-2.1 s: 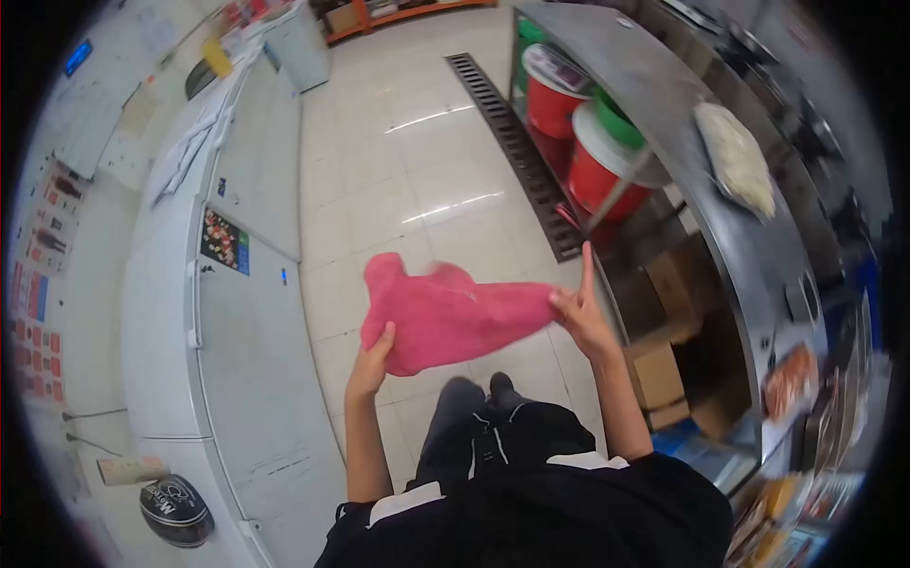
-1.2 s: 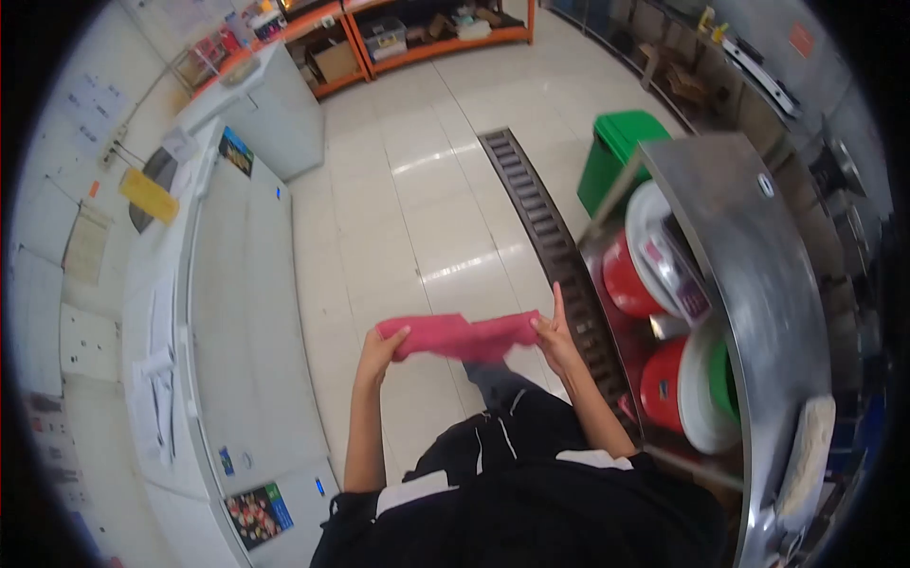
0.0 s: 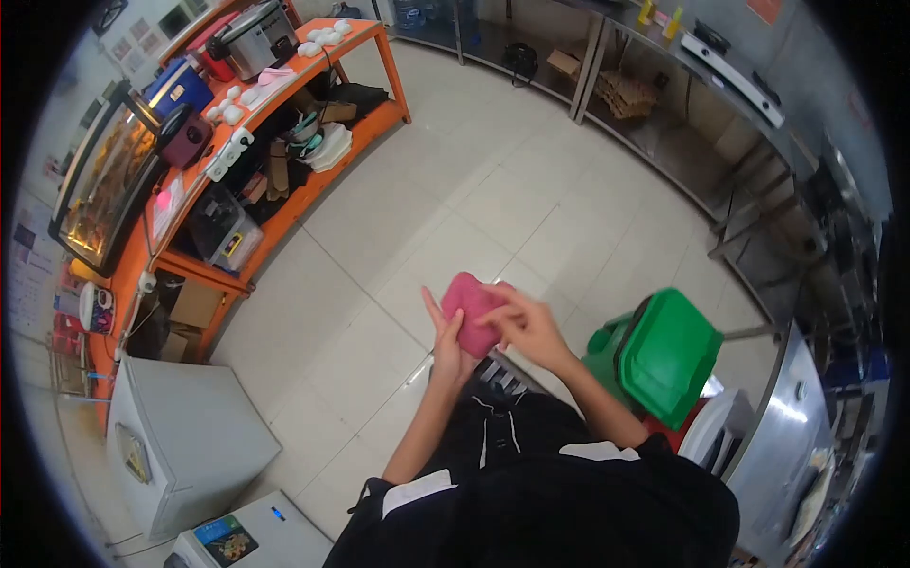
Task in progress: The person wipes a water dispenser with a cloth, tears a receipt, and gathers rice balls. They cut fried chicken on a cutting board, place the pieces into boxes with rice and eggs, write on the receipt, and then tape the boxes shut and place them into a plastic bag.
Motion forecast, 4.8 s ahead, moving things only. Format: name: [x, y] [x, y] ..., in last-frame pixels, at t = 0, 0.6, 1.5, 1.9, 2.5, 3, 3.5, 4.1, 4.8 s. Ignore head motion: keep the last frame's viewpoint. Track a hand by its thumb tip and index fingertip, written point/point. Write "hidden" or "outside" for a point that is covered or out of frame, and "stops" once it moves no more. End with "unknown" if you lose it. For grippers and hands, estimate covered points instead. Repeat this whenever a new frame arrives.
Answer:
pink cloth: [472, 312] [477, 57] outside outside outside outside outside stops
left hand: [458, 308]/[429, 286] [463, 52]/[458, 45] outside outside outside outside outside outside outside
right hand: [494, 323]/[486, 287] [499, 51]/[493, 56] outside outside outside outside outside stops

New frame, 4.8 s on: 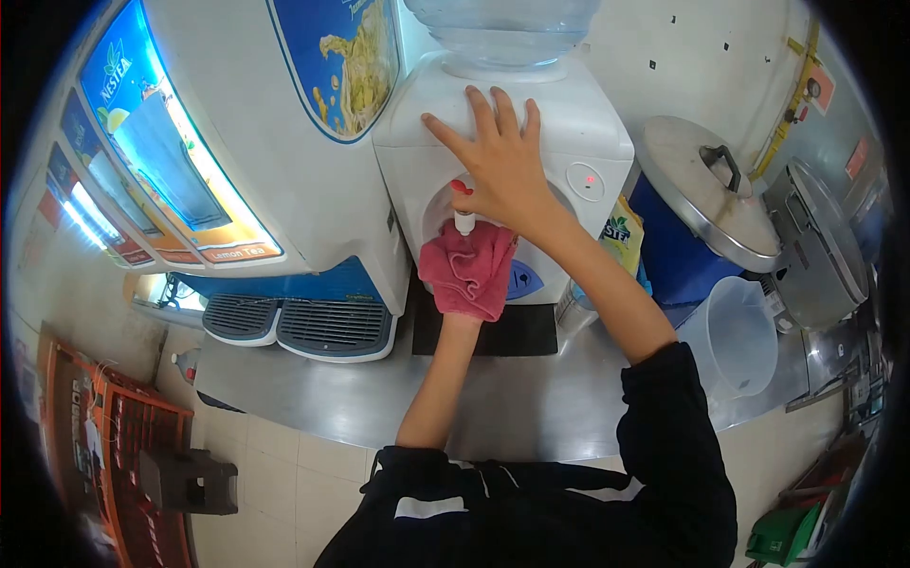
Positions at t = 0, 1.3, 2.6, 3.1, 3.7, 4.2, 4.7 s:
pink cloth: [468, 268] outside [130, 567] hidden hidden hidden hidden
left hand: [509, 244]/[507, 224] outside [123, 556]/[124, 558] unknown
right hand: [464, 185]/[428, 119] [202, 525]/[190, 520] [126, 530]/[127, 530] [103, 523]/[102, 522] unknown

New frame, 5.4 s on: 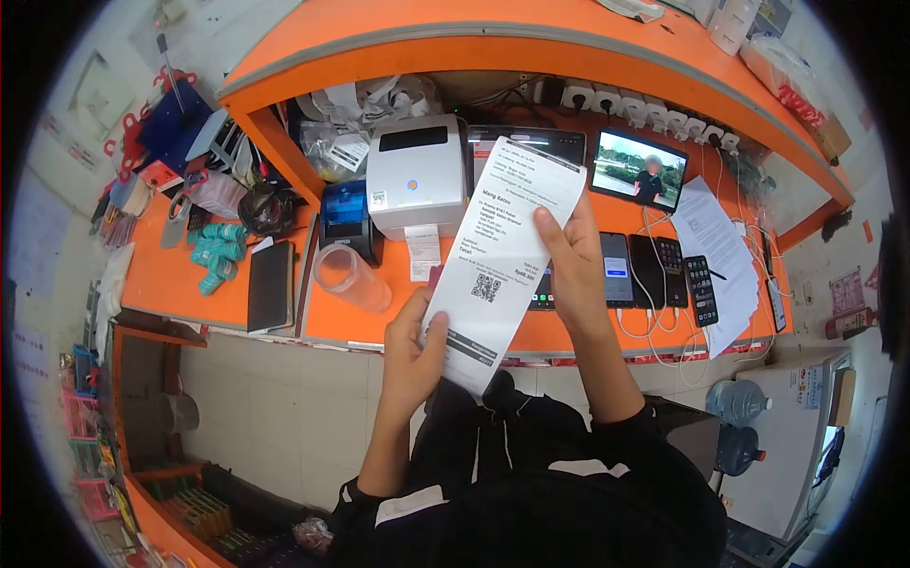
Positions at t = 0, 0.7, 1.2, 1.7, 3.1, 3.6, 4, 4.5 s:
long receipt with QR code: [500, 256] [562, 255] [576, 257] [555, 290] [476, 25] outside hidden hidden
short receipt slip: hidden hidden hidden hidden [243, 284] [238, 437] [348, 558] outside
left hand: [446, 308]/[452, 293] [488, 315]/[495, 315] [506, 311]/[511, 310] [491, 316]/[489, 312] [225, 305]/[230, 280] [247, 457]/[223, 450] [362, 565]/[338, 567] outside
right hand: [537, 211]/[543, 175] [609, 240]/[618, 192] [622, 239]/[631, 192] [597, 270]/[638, 235] outside outside outside [431, 560]/outside

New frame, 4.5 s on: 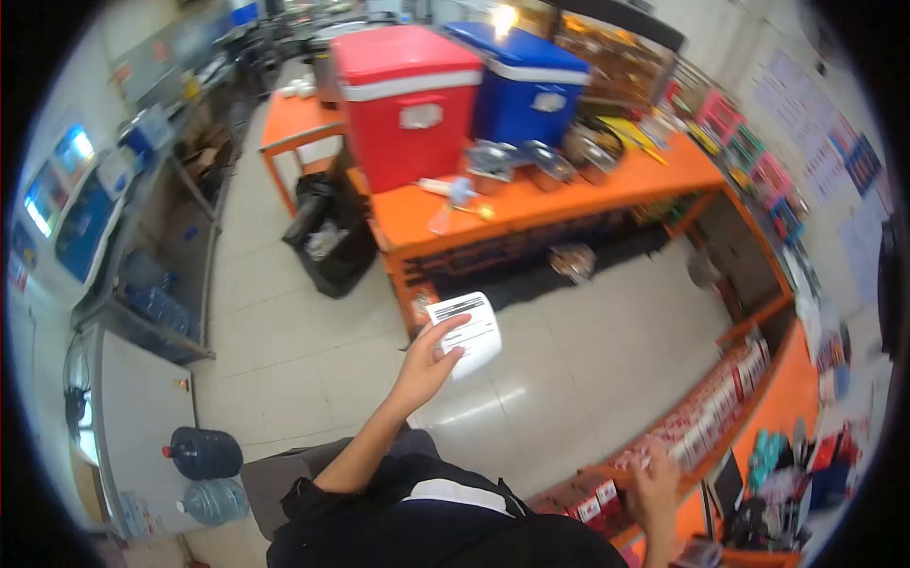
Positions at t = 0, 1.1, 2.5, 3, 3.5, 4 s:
short receipt slip: [466, 331] [178, 194] [262, 108] [261, 216] hidden hidden
white wrapped rice ball: hidden hidden [212, 143] [212, 206] [332, 367] hidden
white wrapped rice ball: hidden hidden [258, 115] [250, 234] hidden hidden
left hand: [461, 354]/[469, 320] [186, 194]/[185, 197] [259, 118]/[265, 115] [226, 213]/[253, 227] unknown
right hand: [634, 478]/[632, 458] [256, 150]/[257, 146] [206, 142]/[226, 142] [205, 204]/[218, 210] [315, 338]/[355, 403] outside

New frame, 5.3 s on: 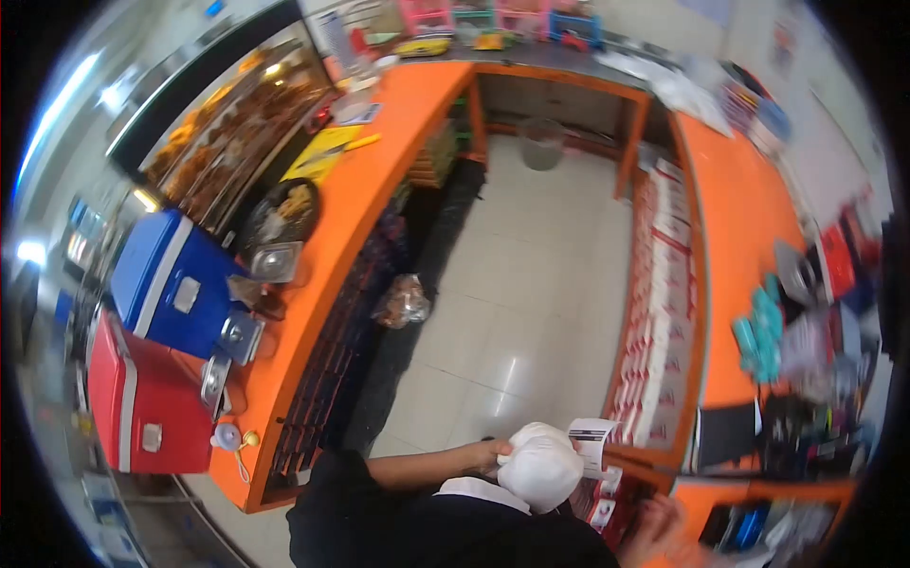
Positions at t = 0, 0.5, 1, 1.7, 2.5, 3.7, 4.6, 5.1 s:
short receipt slip: hidden hidden [383, 98] [379, 105] [528, 368] [450, 468] hidden hidden
white wrapped rice ball: hidden [479, 231] [437, 132] [415, 92] hidden hidden [342, 224] [342, 224]
white wrapped rice ball: hidden hidden [422, 166] [317, 262] stops
orange and blue takeaway box: [332, 465] [332, 465] [332, 465] [332, 465] [332, 465] [358, 456] [420, 307] [446, 191]
orange and blue takeaway box: hidden hidden hidden hidden hidden [389, 439] [456, 371] [358, 289]
right hand: [657, 504]/[655, 498] [462, 170]/[452, 156] [420, 97]/[421, 104] [401, 84]/[397, 75] [383, 383]/[377, 386] [359, 449]/[365, 444] [442, 297]/[416, 299] [458, 209]/[463, 190]

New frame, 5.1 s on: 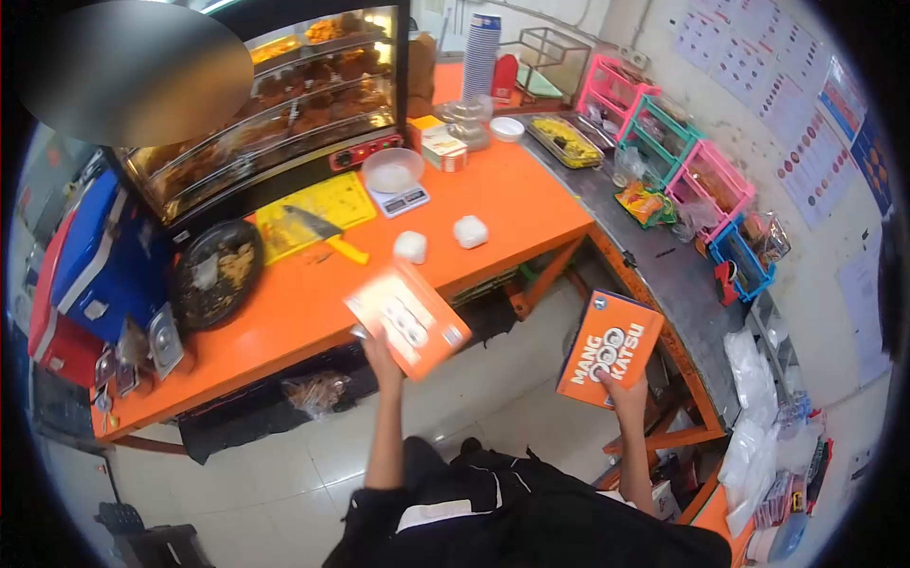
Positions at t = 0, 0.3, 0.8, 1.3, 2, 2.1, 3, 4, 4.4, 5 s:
short receipt slip: hidden hidden [488, 222] [453, 259] [397, 319] [376, 327] hidden [448, 267] [338, 277] [395, 248]
white wrapped rice ball: [471, 231] [471, 231] [471, 231] [471, 231] [471, 231] [471, 231] [471, 231] [471, 231] [439, 238] [499, 189]
orange and blue takeaway box: [609, 349] [572, 328] [486, 222] [482, 194] [483, 142] stops
orange and blue takeaway box: [408, 318] [341, 244] [337, 241] [337, 241] [337, 241] [337, 241] [491, 241] [505, 198] [495, 181] [495, 181]
left hand: [377, 329]/[378, 319] [337, 251]/[312, 258] [480, 257]/[481, 244] [440, 220]/[433, 218] [412, 322]/[395, 321] [397, 329]/[376, 327] [496, 234]/[475, 234] [454, 276]/[432, 274] [379, 271]/[343, 266] [432, 262]/[407, 245]
right hand: [597, 374]/[616, 354] [567, 357]/[585, 332] [508, 233]/[490, 230] [527, 175]/[499, 181] [453, 178]/[444, 159] [426, 216]/[409, 202] [518, 219]/[521, 214] [506, 168]/[494, 155] [436, 255]/[428, 233] [497, 202]/[494, 186]

